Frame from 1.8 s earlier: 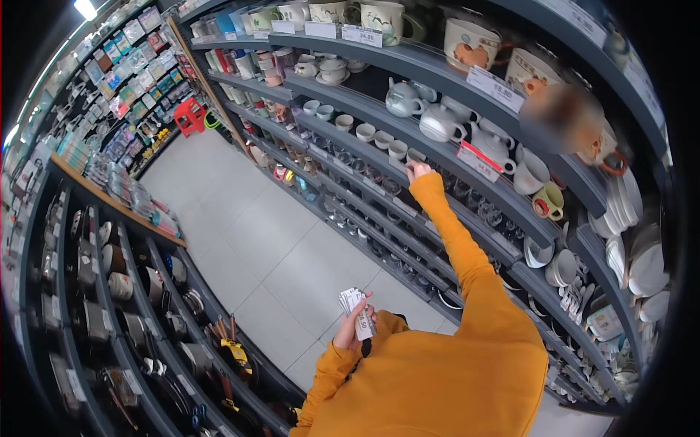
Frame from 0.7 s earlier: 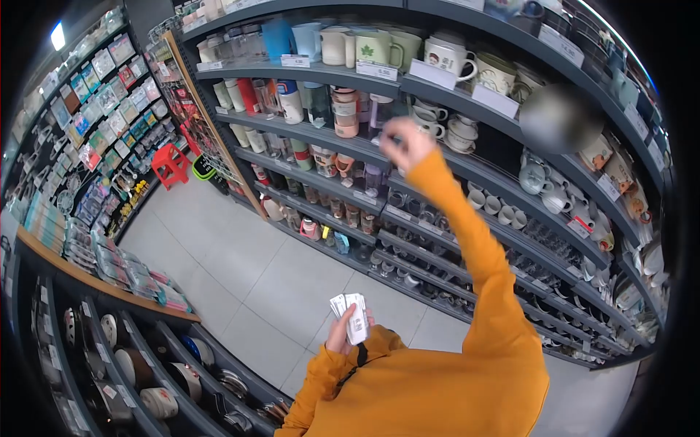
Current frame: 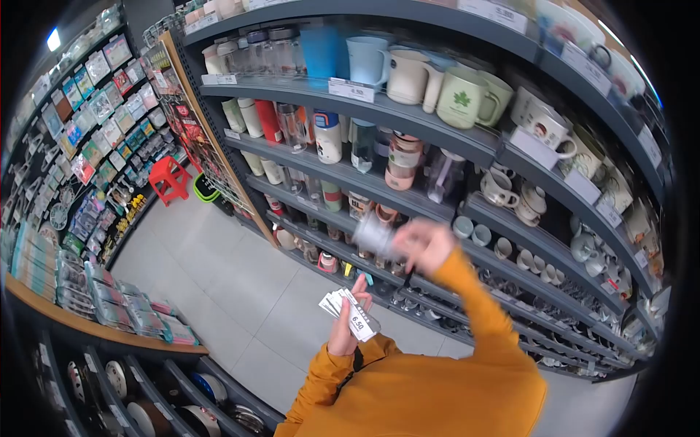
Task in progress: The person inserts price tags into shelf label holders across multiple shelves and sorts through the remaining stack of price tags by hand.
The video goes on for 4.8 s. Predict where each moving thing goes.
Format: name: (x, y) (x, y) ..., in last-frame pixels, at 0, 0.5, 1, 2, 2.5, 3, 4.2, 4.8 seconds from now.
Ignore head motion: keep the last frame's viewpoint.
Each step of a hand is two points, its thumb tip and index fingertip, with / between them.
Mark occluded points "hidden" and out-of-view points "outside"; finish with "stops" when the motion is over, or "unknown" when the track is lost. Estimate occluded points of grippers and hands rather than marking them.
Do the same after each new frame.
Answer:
stack of white price tags: (350, 314) (291, 256) (232, 208) (182, 189) (187, 194) (193, 207) (257, 384) (329, 367)
white price tag: (351, 90) (346, 89) (284, 134) hidden hidden hidden hidden hidden
left hand: (342, 297)/(368, 295) (287, 241)/(307, 237) (230, 198)/(245, 199) (183, 180)/(194, 176) (188, 185)/(197, 185) (194, 198)/(202, 201) (262, 388)/(269, 395) (349, 361)/(358, 360)
right hand: (400, 243)/(398, 242) (340, 86)/(345, 77) (263, 120)/(266, 120) (213, 90)/(220, 89) (222, 135)/(229, 131) (231, 130)/(236, 132) (266, 372)/(271, 363) (359, 343)/(359, 338)

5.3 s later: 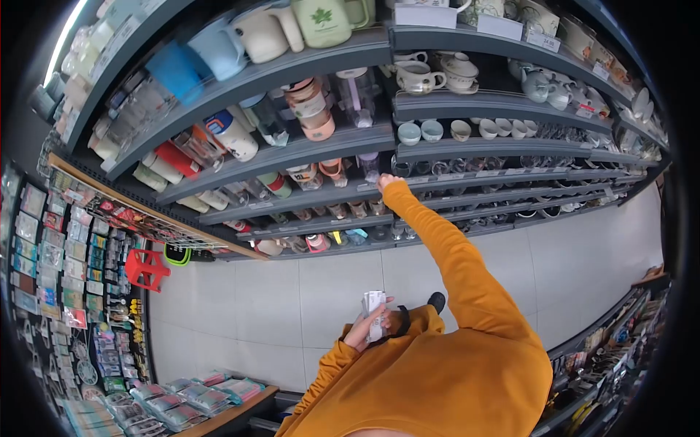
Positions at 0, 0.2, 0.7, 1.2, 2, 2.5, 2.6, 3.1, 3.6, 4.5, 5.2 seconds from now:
stack of white price tags: (374, 314) (381, 294) (363, 269) (287, 279) (306, 266) (451, 311) (466, 321) (508, 327) (528, 287) (566, 205) (586, 218)
white price tag: (369, 187) (373, 185) (366, 238) hidden hidden hidden hidden hidden hidden hidden hidden
white price tag marked 24.00: (542, 40) (542, 40) (542, 40) (542, 40) (542, 40) (542, 40) (542, 40) (542, 40) (540, 39) (562, 210) hidden
left hand: (384, 307)/(392, 300) (385, 284)/(392, 278) (358, 255)/(363, 253) (287, 267)/(294, 265) (298, 251)/(317, 249) (457, 296)/(465, 296) (476, 309)/(482, 306) (524, 321)/(524, 310) (537, 277)/(538, 273) (569, 193)/(564, 186) (587, 204)/(585, 202)
right hand: (380, 188)/(382, 181) (384, 190)/(384, 180) (384, 243)/(383, 243) (267, 211)/(270, 200) (323, 271)/(320, 269) (457, 318)/(453, 312) (469, 328)/(463, 324) (580, 222)/(577, 217) (560, 44)/(558, 41) (621, 140)/(619, 136) (612, 67)/(607, 64)

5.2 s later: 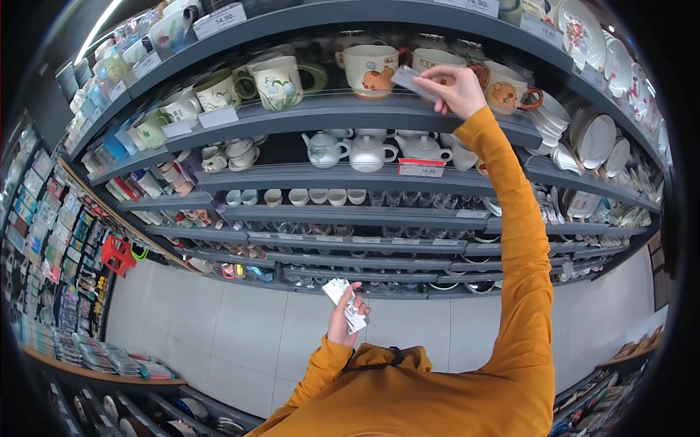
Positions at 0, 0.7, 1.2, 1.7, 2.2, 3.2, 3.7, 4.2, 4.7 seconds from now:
stack of white price tags: (346, 305) (403, 327) (433, 338) (451, 321) (511, 289) (567, 335) (587, 319) (607, 287) (622, 294)
white price tag marked 18.80: (416, 83) (406, 334) hidden hidden hidden hidden hidden hidden hidden
left hand: (347, 288)/(358, 286) (407, 316)/(412, 314) (441, 326)/(445, 327) (456, 306)/(463, 313) (518, 272)/(514, 265) (579, 322)/(578, 324) (594, 310)/(593, 312) (610, 276)/(608, 279) (624, 287)/(622, 288)
right hand: (419, 82)/(423, 82) (446, 276)/(448, 273) (479, 212)/(479, 210) (460, 321)/(458, 317) (514, 293)/(509, 290) (567, 333)/(559, 331) (594, 318)/(583, 325) (649, 200)/(649, 195) (654, 205)/(653, 202)

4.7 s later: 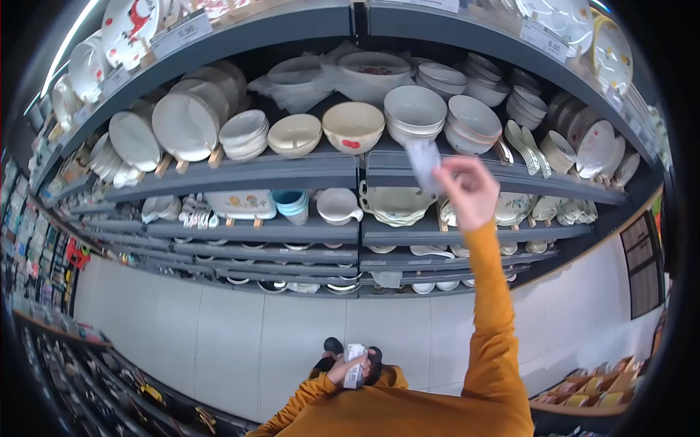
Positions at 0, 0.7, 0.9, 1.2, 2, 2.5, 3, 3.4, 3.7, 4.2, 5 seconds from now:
stack of white price tags: (354, 366) (304, 400) (265, 419) (215, 430) (147, 375) (121, 345) (97, 332) (90, 321) (65, 284) (59, 260) (52, 269)
left hand: (363, 355)/(373, 352) (309, 391)/(312, 381) (273, 419)/(279, 406) (217, 431)/(226, 421) (142, 369)/(148, 365) (118, 342)/(128, 339) (99, 335)/(105, 332) (89, 318)/(93, 317) (63, 281)/(65, 280) (57, 256)/(61, 252) (51, 265)/(54, 261)
right hand: (439, 174)/(444, 166) (286, 393)/(283, 374) (246, 417)/(242, 407) (200, 424)/(197, 418) (138, 373)/(141, 373) (115, 343)/(119, 345) (89, 328)/(93, 329) (84, 315)/(88, 317) (61, 287)/(58, 278) (61, 265)/(58, 261) (54, 276)/(52, 274)

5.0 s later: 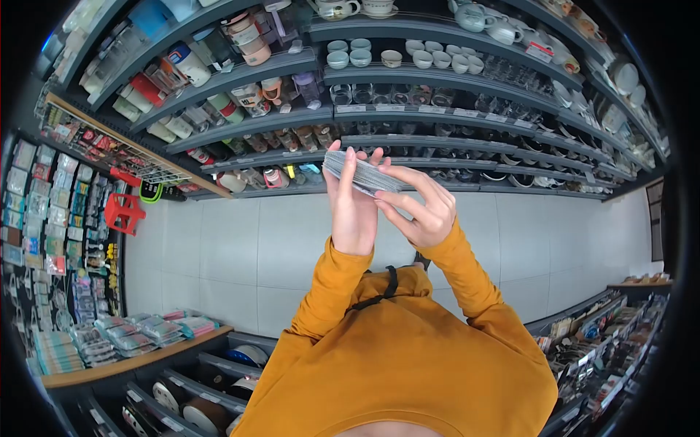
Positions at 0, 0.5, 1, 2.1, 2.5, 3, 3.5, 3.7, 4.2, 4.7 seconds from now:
stack of white price tags: (361, 175) (351, 177) (340, 186) (336, 199) (344, 194) (327, 201) (314, 196) (325, 189) (324, 189) (316, 188)
left hand: (348, 155)/(343, 143) (335, 161)/(327, 147) (317, 163)/(324, 146) (313, 171)/(318, 156) (328, 177)/(326, 154) (283, 172)/(282, 158) (276, 173)/(293, 156) (292, 171)/(304, 153) (282, 169)/(294, 153) (275, 171)/(282, 154)
right hand: (385, 205)/(387, 193) (375, 204)/(374, 195) (434, 214)/(438, 210) (362, 234)/(366, 215) (363, 221)/(371, 192) (368, 230)/(365, 205) (326, 217)/(334, 182) (342, 202)/(356, 163) (343, 206)/(358, 170) (343, 207)/(344, 181)

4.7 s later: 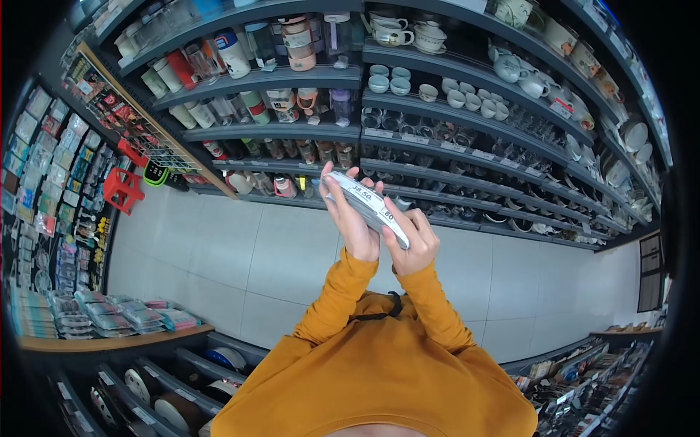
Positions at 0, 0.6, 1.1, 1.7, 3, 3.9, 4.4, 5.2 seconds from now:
stack of white price tags: (363, 204) (363, 198) (379, 195) (332, 195) (374, 216) (371, 223) (368, 229) (377, 230)
left hand: (328, 180)/(333, 165) (322, 180)/(343, 159) (351, 174)/(360, 156) (301, 180)/(317, 158) (345, 192)/(351, 173) (334, 196)/(348, 184) (342, 208)/(343, 194) (347, 205)/(347, 192)
right hand: (386, 226)/(391, 202) (369, 220)/(381, 191) (391, 213)/(412, 180) (409, 232)/(409, 211) (381, 237)/(402, 202) (378, 250)/(385, 225) (392, 245)/(399, 222) (393, 244)/(404, 224)

